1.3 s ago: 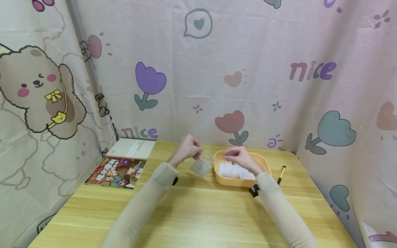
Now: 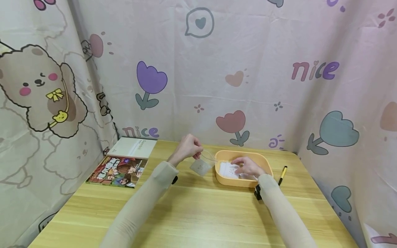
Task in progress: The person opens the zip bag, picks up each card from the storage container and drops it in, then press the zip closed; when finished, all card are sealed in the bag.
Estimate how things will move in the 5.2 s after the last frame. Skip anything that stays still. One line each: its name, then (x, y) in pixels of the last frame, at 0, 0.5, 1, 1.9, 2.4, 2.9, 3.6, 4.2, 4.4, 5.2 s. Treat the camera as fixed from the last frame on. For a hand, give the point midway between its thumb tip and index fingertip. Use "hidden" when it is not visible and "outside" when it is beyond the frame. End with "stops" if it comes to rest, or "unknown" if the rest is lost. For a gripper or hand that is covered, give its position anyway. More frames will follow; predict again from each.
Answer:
white paper card: (230, 170) (229, 170) (232, 169) (234, 162) (229, 156) (226, 152) (221, 145) (219, 145) (218, 147) (212, 153)
right hand: (231, 170) (230, 172) (231, 167) (237, 155) (232, 151) (232, 148) (229, 144) (226, 145) (225, 146) (216, 150)

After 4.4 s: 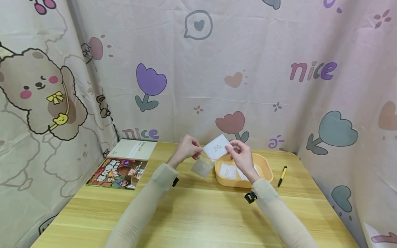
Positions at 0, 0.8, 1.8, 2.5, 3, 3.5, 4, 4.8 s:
white paper card: (217, 147) (211, 154) (205, 162) (201, 167) stops
right hand: (224, 147) (216, 151) (210, 158) (209, 159) (212, 157) (223, 156) (229, 162) (228, 170)

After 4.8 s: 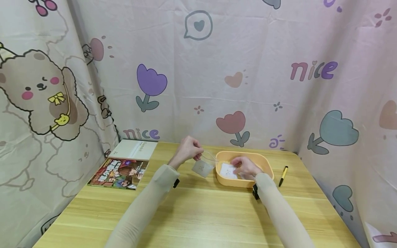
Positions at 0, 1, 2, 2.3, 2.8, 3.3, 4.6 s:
white paper card: (229, 171) (229, 171) (230, 167) (231, 163) (229, 154) (229, 149) (218, 145)
right hand: (229, 170) (228, 171) (231, 162) (234, 157) (234, 149) (235, 145) (225, 145)

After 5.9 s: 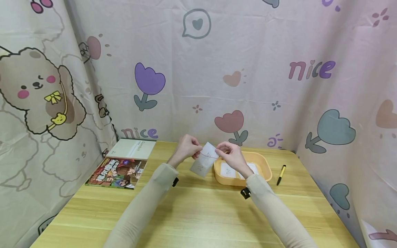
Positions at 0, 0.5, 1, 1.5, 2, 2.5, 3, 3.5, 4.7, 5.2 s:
white paper card: (208, 156) (204, 162) (200, 167) stops
right hand: (212, 151) (209, 156) (207, 158) (208, 157) (216, 155) (224, 160) (228, 165) (229, 170) stops

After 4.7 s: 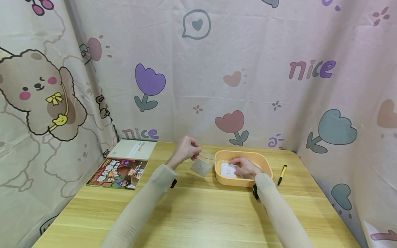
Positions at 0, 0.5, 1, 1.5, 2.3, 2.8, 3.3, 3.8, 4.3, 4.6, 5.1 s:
white paper card: (229, 170) (229, 169) (229, 168) (230, 163) (227, 149) (221, 145) (217, 145) (216, 143) (214, 148) (210, 154) (206, 159)
right hand: (229, 171) (230, 170) (231, 165) (235, 160) (235, 148) (228, 145) (224, 145) (224, 144) (220, 148) (215, 151) (211, 155)

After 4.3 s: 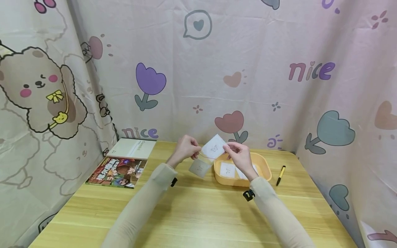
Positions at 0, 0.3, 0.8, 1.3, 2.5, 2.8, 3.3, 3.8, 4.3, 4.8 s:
white paper card: (214, 147) (210, 153) (206, 158) (202, 163) (201, 168) stops
right hand: (220, 147) (215, 150) (211, 155) (209, 158) (203, 158) (206, 156) (216, 156) (225, 162) (226, 169) (225, 172)

